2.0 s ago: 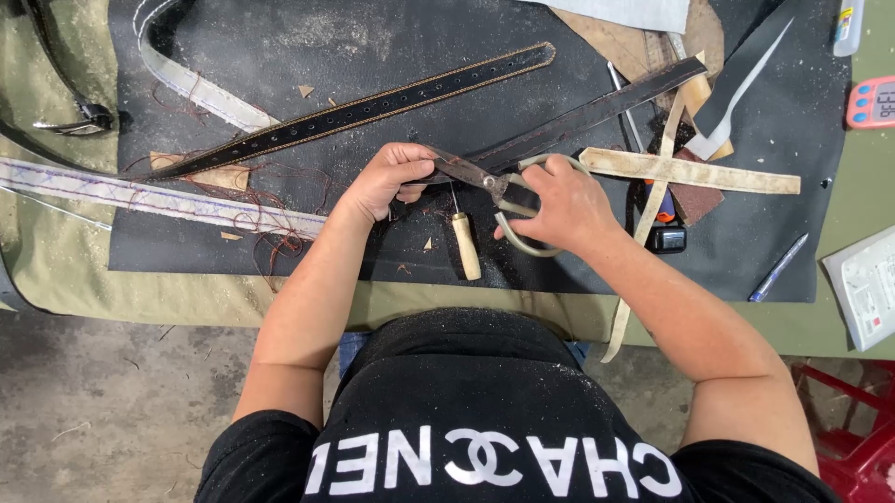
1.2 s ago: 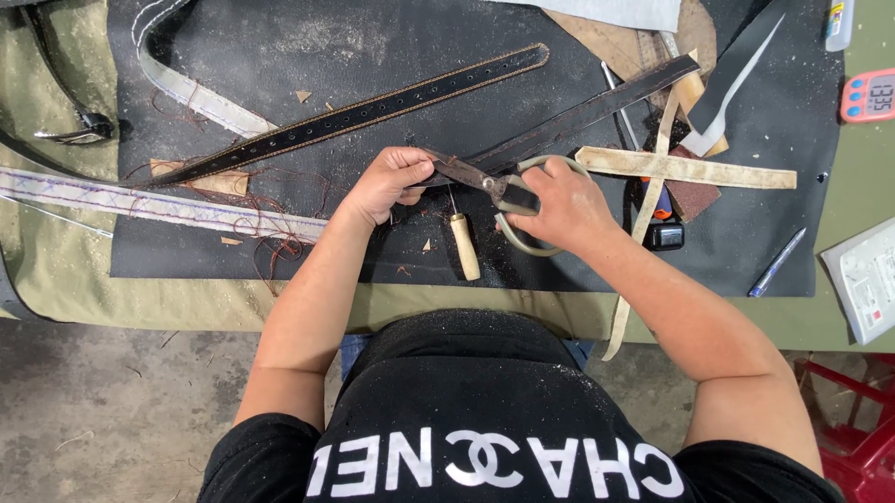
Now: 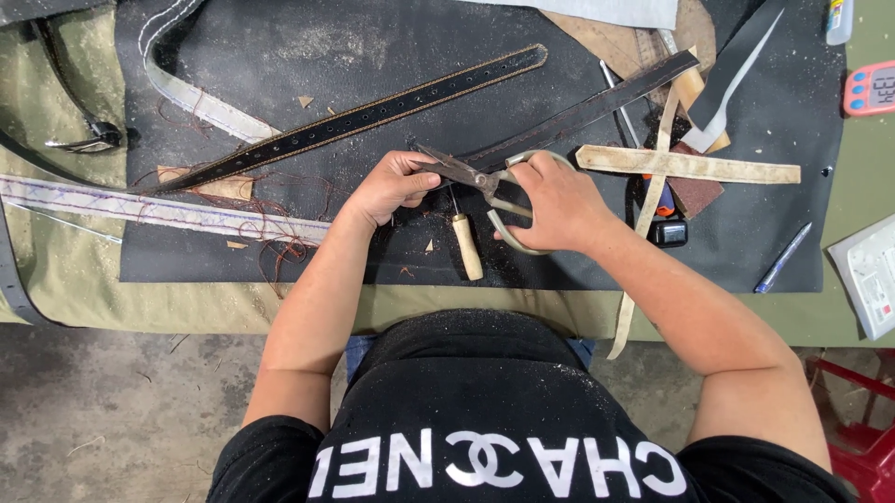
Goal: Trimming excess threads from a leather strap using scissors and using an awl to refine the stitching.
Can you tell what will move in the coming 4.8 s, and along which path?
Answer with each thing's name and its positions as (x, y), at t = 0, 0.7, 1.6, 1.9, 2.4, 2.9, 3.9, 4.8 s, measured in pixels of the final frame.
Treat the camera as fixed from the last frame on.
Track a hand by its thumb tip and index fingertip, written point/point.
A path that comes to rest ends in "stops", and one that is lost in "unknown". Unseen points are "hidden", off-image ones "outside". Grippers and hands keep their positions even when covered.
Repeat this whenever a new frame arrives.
large metal scissors: (489, 186) (490, 191) (492, 194) (489, 193) (491, 193) (490, 195) (480, 198) (517, 198)
left hand: (443, 179)/(449, 170) (445, 181)/(448, 176) (436, 168)/(438, 163) (432, 175)/(440, 165) (436, 177)/(441, 168) (438, 170)/(437, 171) (436, 167)/(437, 167) (443, 157)/(445, 153)
right hand: (491, 236)/(513, 177) (486, 236)/(523, 200) (503, 248)/(516, 182) (503, 243)/(519, 186) (504, 231)/(526, 193) (478, 231)/(501, 204) (470, 250)/(502, 184) (495, 248)/(505, 200)

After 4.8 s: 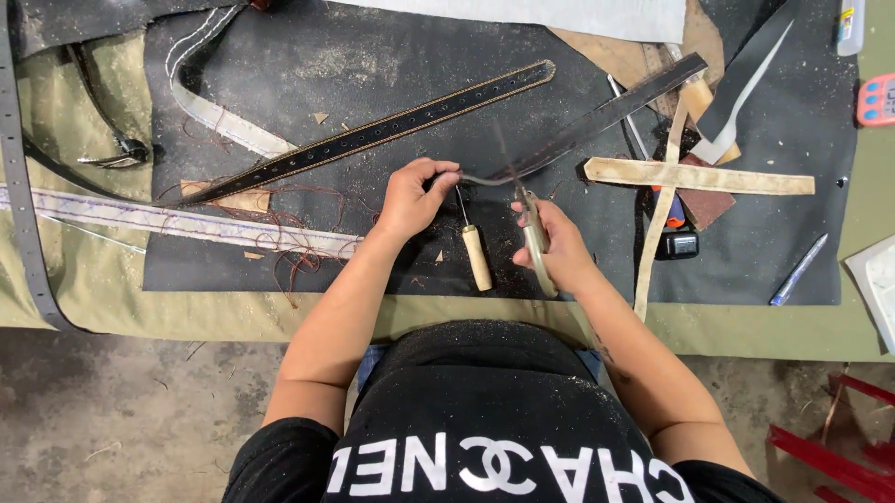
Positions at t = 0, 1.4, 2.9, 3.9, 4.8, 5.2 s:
large metal scissors: (527, 212) (496, 237) (486, 236) (501, 227) stops
dark leather strap with red stitching: (548, 154) (517, 125) (516, 125) (518, 138) stops
left hand: (455, 173)/(457, 169) (424, 163)/(432, 153) (440, 168)/(442, 170) stops
right hand: (506, 262)/(516, 214) (496, 245)/(491, 262) (500, 249)/(479, 273) (508, 260)/(490, 254) (499, 290)/(489, 244) (490, 304)/(496, 236)

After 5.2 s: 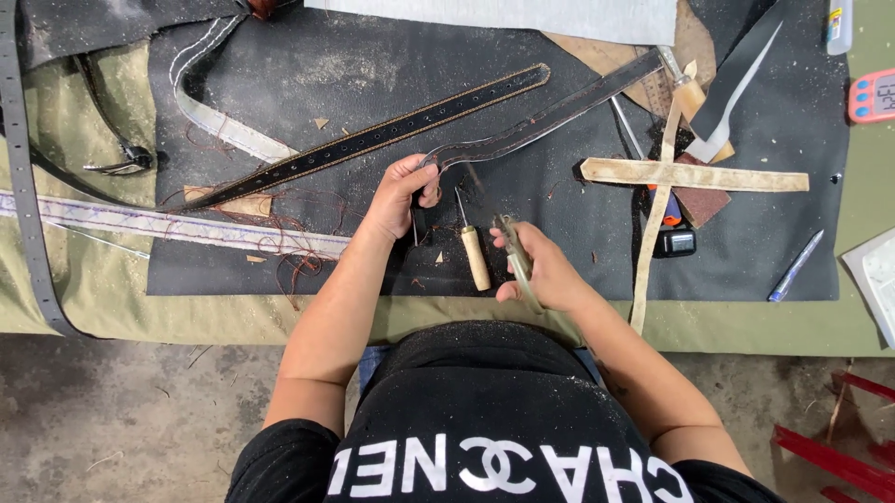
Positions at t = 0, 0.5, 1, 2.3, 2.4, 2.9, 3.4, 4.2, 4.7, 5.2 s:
large metal scissors: (503, 228) (511, 224) (526, 212) (524, 226) (527, 226) (521, 226) (522, 224) (534, 219) (532, 205) (528, 202)
dark leather strap with red stitching: (513, 137) (514, 139) (514, 136) (516, 143) (513, 144) (519, 138) outside (404, 111) (401, 120) (403, 130)
left hand: (436, 166)/(437, 168) (438, 166)/(439, 171) (430, 158)/(435, 170) (437, 169)/(433, 183) (439, 170)/(433, 182) (441, 172)/(441, 176) (399, 15)/(408, 27) (475, 161)/(477, 151) (480, 171)/(483, 164) (486, 177)/(490, 172)
right hand: (492, 302)/(497, 235) (498, 272)/(516, 238) (503, 260)/(519, 217) (517, 249)/(534, 229) (519, 248)/(534, 228) (514, 250)/(532, 224) (519, 247)/(533, 223) (534, 250)/(548, 217) (517, 243)/(553, 204) (509, 267)/(553, 199)

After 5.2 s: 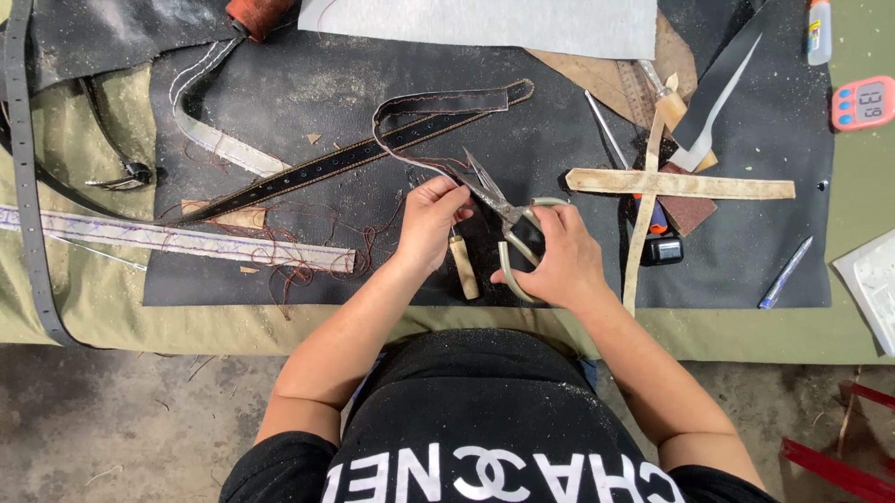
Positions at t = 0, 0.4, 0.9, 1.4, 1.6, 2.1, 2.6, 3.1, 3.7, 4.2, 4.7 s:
left hand: (468, 192)/(472, 187) (471, 195)/(476, 193) (467, 195)/(472, 198) (467, 191)/(468, 201) (467, 190)/(466, 201) (461, 187)/(463, 207) (450, 180)/(458, 196) (459, 185)/(463, 207) (461, 186)/(468, 202) (462, 185)/(467, 197) (456, 191)/(460, 196)
right hand: (492, 279)/(534, 212) (496, 280)/(537, 217) (497, 273)/(537, 218) (506, 252)/(537, 223) (500, 257)/(529, 223) (497, 274)/(530, 217) (510, 281)/(529, 221) (508, 274)/(540, 228) (510, 260)/(546, 227) (504, 266)/(530, 227) (517, 283)/(528, 219)

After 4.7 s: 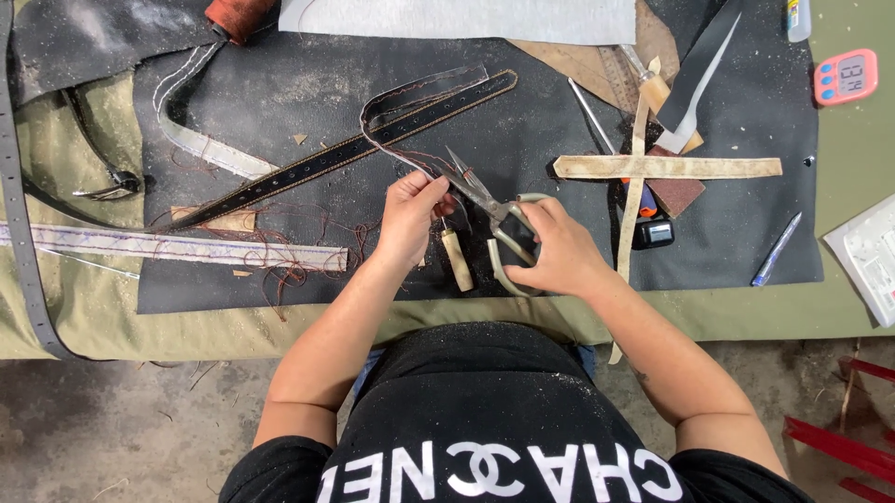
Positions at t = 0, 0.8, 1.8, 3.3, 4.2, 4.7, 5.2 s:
large metal scissors: (498, 212) (502, 214) (500, 209) (500, 236) (496, 214) stops
left hand: (444, 184)/(448, 188) (451, 185)/(454, 189) (449, 186)/(453, 190) (436, 175)/(440, 172) (441, 188)/(451, 183) (444, 187)/(456, 181) (447, 191)/(457, 189)
right hand: (509, 272)/(517, 207) (492, 261)/(524, 219) (486, 266)/(522, 204) (488, 296)/(507, 248) (500, 261)/(520, 204) (481, 267)/(521, 214) (485, 255)/(523, 221)

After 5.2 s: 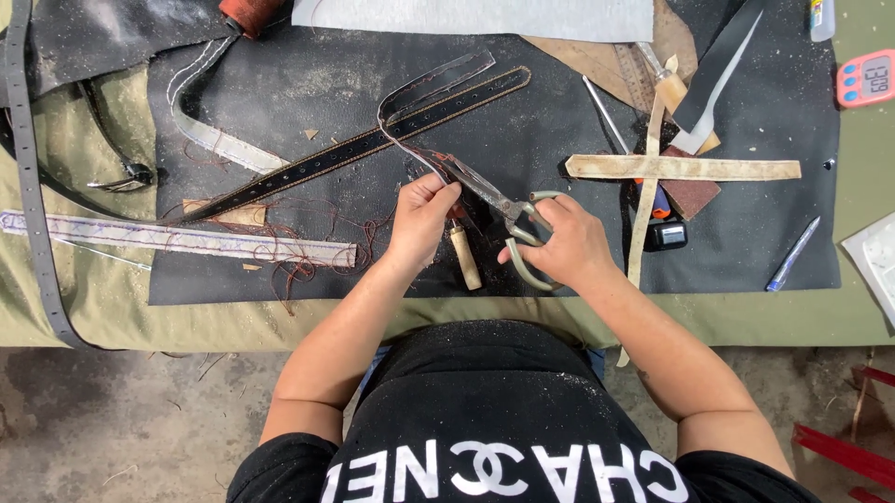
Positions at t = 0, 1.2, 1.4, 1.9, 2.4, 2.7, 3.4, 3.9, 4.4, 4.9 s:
large metal scissors: (512, 211) (547, 184) stops
dark leather strap with red stitching: (387, 134) (367, 133) (376, 125) (493, 193) (497, 228) (489, 195) (536, 174) (537, 151) stops
left hand: (458, 189)/(468, 187) (436, 163)/(444, 160) (417, 155)/(426, 149) (509, 253)/(510, 257) (411, 239)/(414, 239) (367, 213)/(368, 206) (366, 195)/(363, 199) (414, 184)/(404, 158) (455, 208)/(448, 174) (435, 199)/(423, 164)
right hand: (495, 255)/(533, 221) (547, 218)/(574, 189) (550, 217)/(575, 184) (493, 275)/(493, 221) (544, 256)/(544, 225) (584, 214)/(596, 179) (668, 142)/(683, 143) (555, 164)/(586, 106) (462, 210)/(479, 166) (469, 209)/(481, 172)

